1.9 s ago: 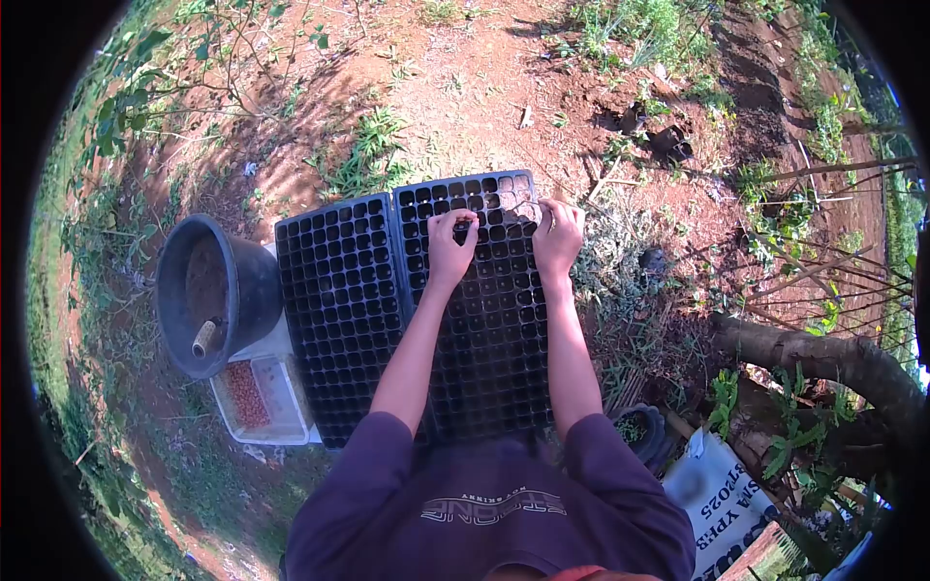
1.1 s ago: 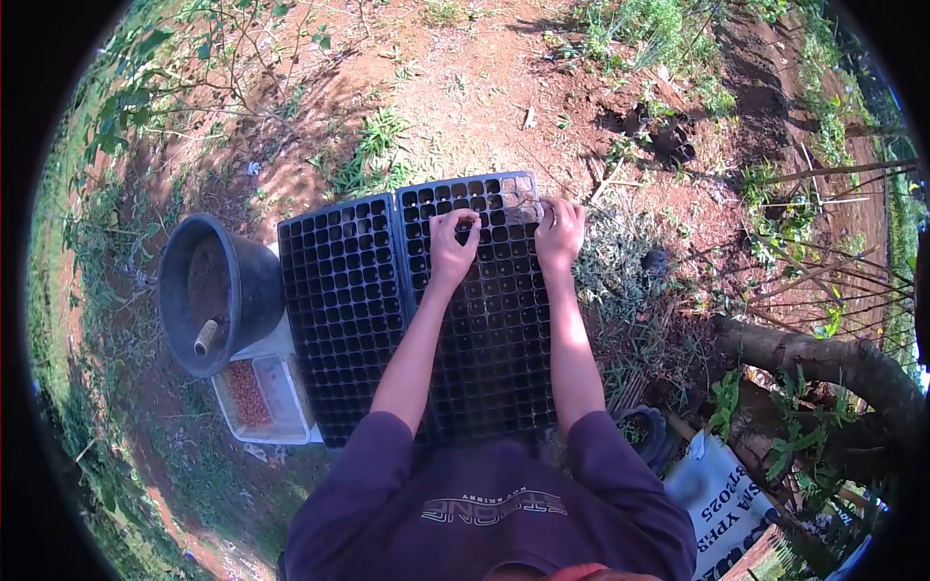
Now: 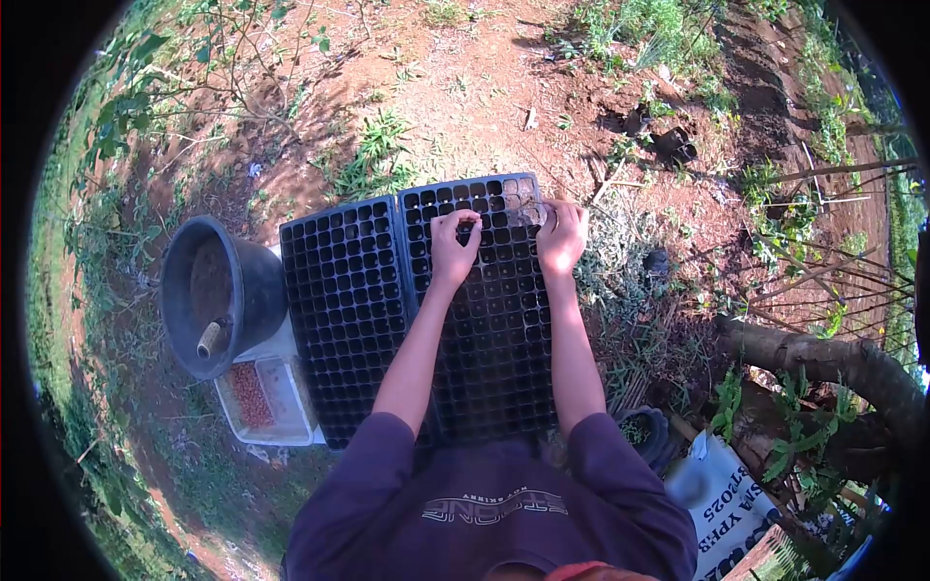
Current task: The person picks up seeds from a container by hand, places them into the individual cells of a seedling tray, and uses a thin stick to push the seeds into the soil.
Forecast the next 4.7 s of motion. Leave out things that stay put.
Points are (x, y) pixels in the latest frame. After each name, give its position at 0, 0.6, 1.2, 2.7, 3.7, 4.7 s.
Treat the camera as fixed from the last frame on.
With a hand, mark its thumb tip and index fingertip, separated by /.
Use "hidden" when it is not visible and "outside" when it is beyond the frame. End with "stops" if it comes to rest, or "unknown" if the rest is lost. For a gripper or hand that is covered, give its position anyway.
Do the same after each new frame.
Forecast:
thin wooden stick: (536, 202) (543, 203) (553, 217) (549, 204) (547, 206) (545, 211)
left hand: (479, 227)/(475, 219) (499, 214)/(496, 205) (526, 199)/(526, 193) (480, 212)/(483, 202) (482, 209)/(485, 199) (494, 221)/(496, 207)
right hand: (549, 208)/(546, 201) (556, 217)/(555, 206) (563, 231)/(565, 222) (551, 213)/(547, 204) (554, 218)/(549, 206) (556, 223)/(552, 213)

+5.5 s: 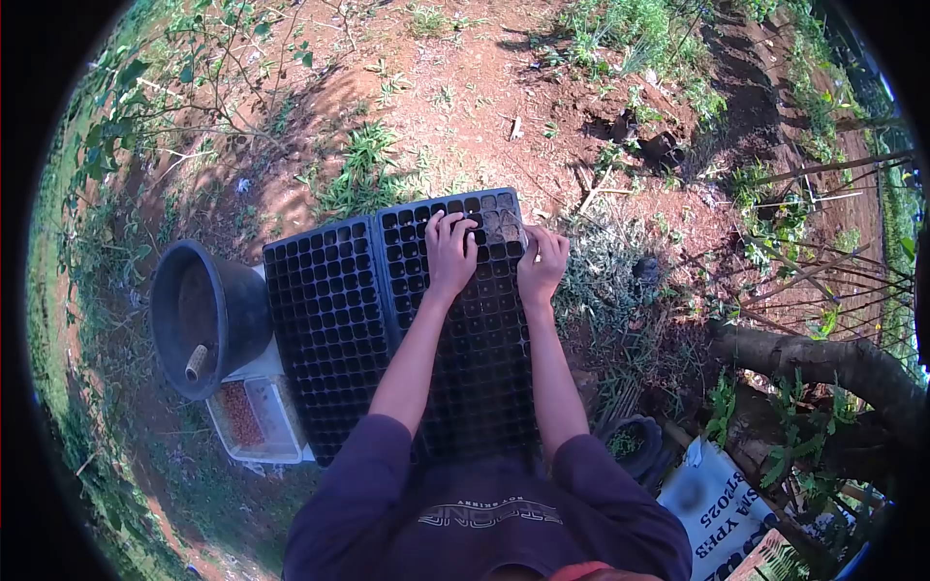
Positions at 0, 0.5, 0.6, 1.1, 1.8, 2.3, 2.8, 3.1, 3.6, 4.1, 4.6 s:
thin wooden stick: (522, 227) (521, 228) (522, 229) (524, 231) (523, 230) (521, 229) (530, 242) (519, 296) (505, 391) (448, 460) (312, 425)
right hand: (532, 237)/(528, 228) (530, 240)/(528, 230) (530, 239)/(528, 229) (534, 243)/(531, 232) (531, 244)/(528, 233) (529, 241)/(528, 232) (540, 258)/(540, 249) (533, 307)/(535, 298) (519, 396)/(521, 383) (461, 469)/(458, 466) (324, 444)/(322, 439)

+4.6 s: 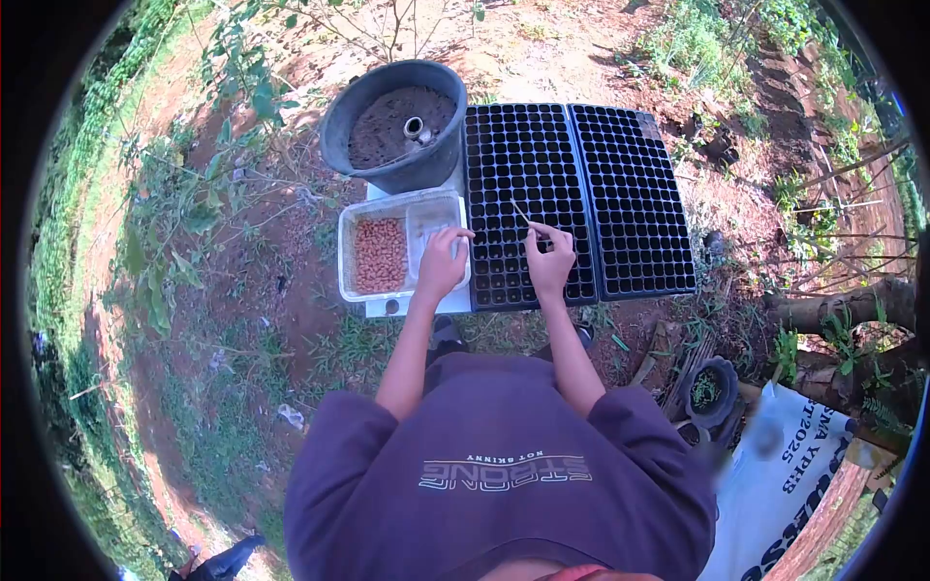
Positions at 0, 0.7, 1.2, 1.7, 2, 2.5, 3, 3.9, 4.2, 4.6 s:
thin wooden stick: (522, 215) (503, 239) stops
left hand: (465, 243)/(469, 237) (462, 256)/(468, 248) (464, 257)/(465, 246) (376, 251)/(378, 241) (366, 244)/(369, 235) (362, 235)/(362, 222) (357, 237)/(356, 231) (384, 230)/(382, 228) stops
right hand: (530, 234)/(533, 225) (510, 257)/(515, 255) (506, 256)/(514, 251) (415, 254)/(413, 247) (394, 243)/(386, 226) (385, 252)/(379, 235) (388, 242)/(384, 234) (392, 233)/(391, 224) (390, 236)/(390, 225) (383, 239)/(384, 226)

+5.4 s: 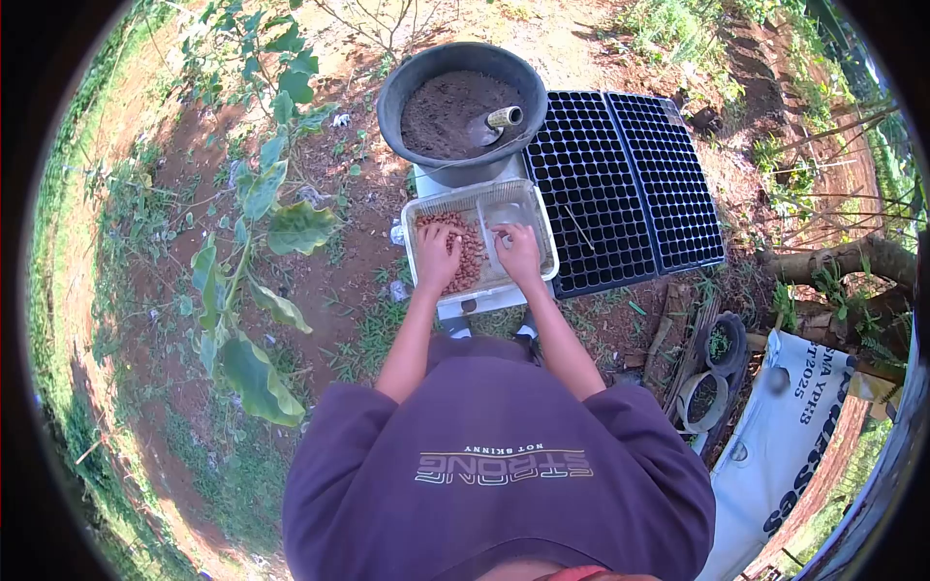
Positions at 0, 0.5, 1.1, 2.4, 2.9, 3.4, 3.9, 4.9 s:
small reddish-brown seed: hidden hidden hidden (479, 226) (507, 232) (526, 236) stops
left hand: (459, 240)/(458, 232) (443, 249)/(440, 235) (433, 241)/(434, 229) (474, 230)/(472, 224) (444, 243)/(447, 231) (431, 233)/(430, 219) (422, 235)/(418, 216) (424, 239)/(423, 220)
right hand: (497, 238)/(493, 228) (481, 243)/(477, 235) (456, 248)/(450, 239) (484, 227)/(482, 225) (506, 235)/(504, 225) (476, 236)/(468, 226) (449, 234)/(439, 213) (458, 232)/(448, 225)

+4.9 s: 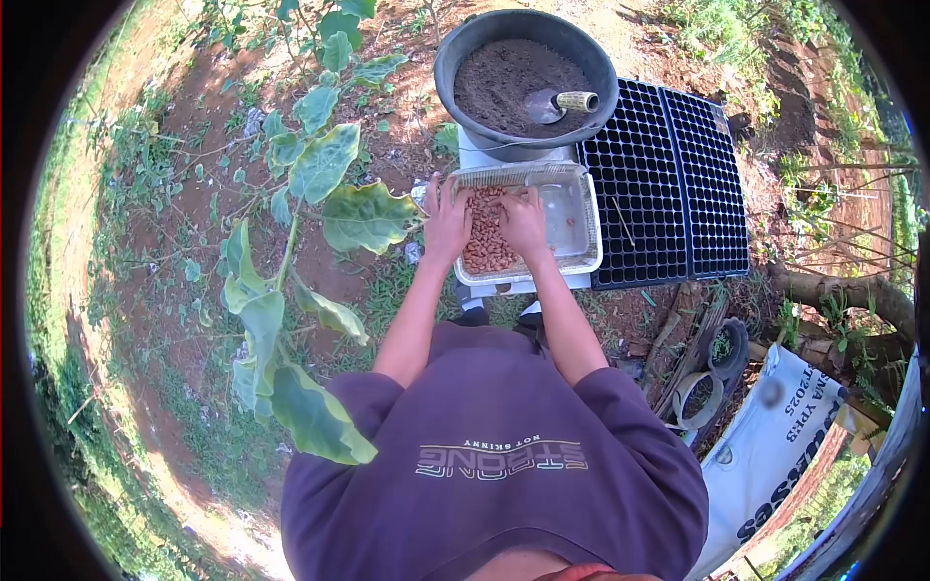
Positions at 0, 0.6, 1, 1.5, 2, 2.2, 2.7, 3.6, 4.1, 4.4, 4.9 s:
small reddish-brown seed: hidden hidden hidden hidden hidden hidden (490, 198) (545, 200) (566, 208) (591, 208) (614, 209)
right hand: (503, 209)/(494, 201) (492, 206)/(488, 198) (499, 217)/(493, 207) (496, 212)/(490, 201) (493, 207)/(490, 201) (488, 209)/(488, 202) (490, 200)/(492, 194) (554, 204)/(547, 196) (570, 213)/(569, 200) (598, 212)/(595, 205) (629, 228)/(635, 221)

